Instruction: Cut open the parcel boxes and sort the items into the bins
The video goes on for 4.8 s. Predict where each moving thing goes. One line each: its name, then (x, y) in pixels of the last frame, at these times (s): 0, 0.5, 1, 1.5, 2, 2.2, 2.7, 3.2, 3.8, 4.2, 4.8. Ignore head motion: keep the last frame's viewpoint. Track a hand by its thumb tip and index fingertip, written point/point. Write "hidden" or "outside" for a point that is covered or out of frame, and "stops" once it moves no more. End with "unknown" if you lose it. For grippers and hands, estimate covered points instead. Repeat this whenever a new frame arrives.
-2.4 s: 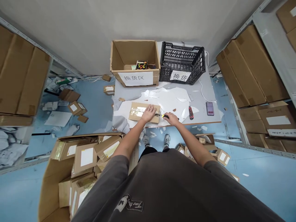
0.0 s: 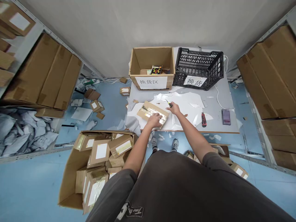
yellow and black utility knife: (171, 105) (176, 126) (173, 124) (174, 126) (171, 127) (170, 127) (170, 129) (173, 135) (175, 126) (176, 121) (179, 118)
left hand: (160, 124)/(161, 118) (158, 128)/(162, 120) (160, 127)/(163, 118) (159, 128)/(163, 118) (159, 128)/(164, 118) (158, 128)/(163, 117) (159, 128)/(163, 117) (163, 123)/(164, 115) (163, 118)/(165, 113) stops
right hand: (167, 108)/(169, 107) (173, 121)/(175, 123) (169, 122)/(170, 124) (167, 122)/(170, 124) (168, 124)/(169, 125) (167, 124)/(169, 126) (165, 125)/(167, 127) (169, 130)/(171, 132) (172, 125)/(172, 123) (171, 122)/(171, 120) (172, 119)/(171, 118)

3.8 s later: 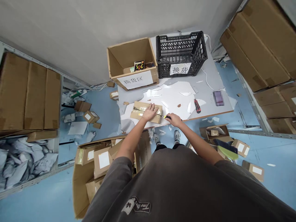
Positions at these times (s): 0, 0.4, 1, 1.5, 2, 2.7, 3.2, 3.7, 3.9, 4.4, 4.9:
small taped cardboard parcel box: (146, 112) (146, 113) (146, 114) (146, 113) (148, 114) (148, 112) (139, 112) (141, 111) (142, 111) (138, 114) (142, 113)
yellow and black utility knife: (171, 118) (171, 113) (173, 109) (174, 108) (180, 109) stops
left hand: (156, 114)/(158, 108) (156, 115)/(156, 110) (156, 114)/(158, 110) (157, 113)/(157, 110) (145, 113)/(143, 104) (145, 114)/(137, 111) (138, 115)/(132, 114) (139, 111)/(132, 106) (138, 110)/(132, 105) (130, 118)/(131, 112) (143, 126)/(141, 120)
right hand: (166, 118)/(166, 117) (164, 116)/(165, 114) (165, 113)/(164, 111) (167, 112)/(166, 111) unknown

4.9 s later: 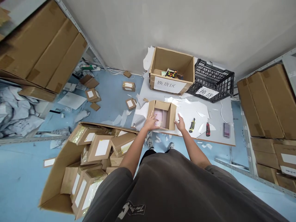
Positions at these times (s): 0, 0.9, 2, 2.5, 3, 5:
small taped cardboard parcel box: (161, 116) (159, 115) (162, 117) (164, 117) (164, 117) (150, 108)
magenta book: (159, 118) (159, 118) (158, 117) (161, 119) (161, 119) (177, 119)
white foam wrapping sheet: (159, 118) (159, 118) (158, 117) (161, 119) (161, 119) (179, 120)
left hand: (159, 129)/(158, 122) (161, 130)/(160, 121) (167, 131)/(162, 122) (163, 131)/(161, 124) (162, 132)/(161, 122) (181, 126)/(176, 119)
right hand: (175, 120)/(178, 114) (164, 118)/(163, 113) (161, 119)/(161, 119) (162, 115)/(163, 117) (160, 117)/(163, 119) (186, 123)/(184, 124)

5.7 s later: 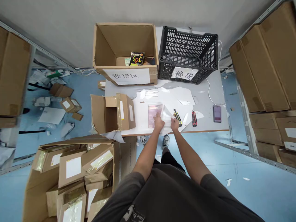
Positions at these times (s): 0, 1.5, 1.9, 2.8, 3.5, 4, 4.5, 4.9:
magenta book: (155, 116) (153, 118) (154, 119) (152, 109) (148, 93) (145, 90) (150, 91) (146, 91)
left hand: (163, 122)/(158, 112) (149, 132)/(151, 121) (152, 130)/(153, 120) (151, 124)/(150, 114) (137, 118)/(143, 107) (142, 126)/(145, 109) (135, 123)/(120, 105) (154, 123)/(148, 105)
right hand: (172, 117)/(172, 122) (154, 131)/(154, 120) (154, 126)/(158, 118) (155, 111)/(160, 109) (158, 109)/(162, 97) (146, 118)/(154, 94) (160, 109)/(169, 93) (153, 112)/(162, 99)

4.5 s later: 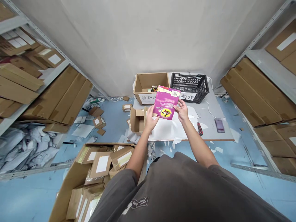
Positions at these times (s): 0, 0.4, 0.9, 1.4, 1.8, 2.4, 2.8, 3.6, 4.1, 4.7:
magenta book: (166, 103) (163, 103) (162, 105) (166, 104) (165, 103) (158, 80) (154, 83) (146, 89) stops
white foam wrapping sheet: (169, 129) (169, 129) (169, 129) (169, 129) (169, 129) (169, 129) (169, 129) (169, 129) (171, 127) (151, 122)
left hand: (160, 115)/(154, 104) (170, 118)/(167, 105) (161, 110)/(152, 101) (165, 113)/(163, 101) (170, 114)/(168, 103) (152, 87)/(152, 78) (151, 88)/(150, 80) (164, 131)/(162, 125) (162, 134)/(164, 133) (146, 120)/(146, 116)
right hand: (174, 106)/(178, 100) (170, 107)/(174, 102) (171, 108)/(174, 101) (175, 107)/(180, 100) (178, 102)/(180, 95) (156, 76)/(157, 65) (161, 79)/(161, 69) (184, 129)/(182, 125) (182, 129)/(180, 132) (154, 118)/(153, 118)

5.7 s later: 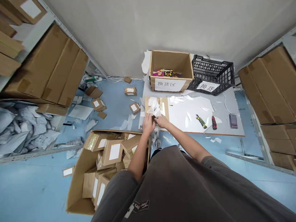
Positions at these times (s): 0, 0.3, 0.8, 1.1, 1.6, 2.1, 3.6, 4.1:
small taped cardboard parcel box: (157, 110) (157, 110) (157, 111) (158, 112) (172, 107) (261, 134) hidden hidden
white foam wrapping sheet: (154, 107) (156, 106) (156, 113) (157, 113) (157, 113) (157, 113) hidden hidden
left hand: (153, 122)/(153, 114) (155, 121)/(157, 112) (156, 121)/(158, 120) (155, 125)/(157, 119) (164, 122)/(170, 118) (240, 140)/(247, 140) (138, 162)/(130, 156) (135, 202)/(121, 205)
right hand: (158, 123)/(156, 122) (159, 124)/(156, 123) (161, 125)/(161, 121) (165, 126)/(165, 118) (180, 122)/(181, 117) (254, 153)/(265, 152) (151, 144)/(143, 134) (133, 182)/(118, 183)

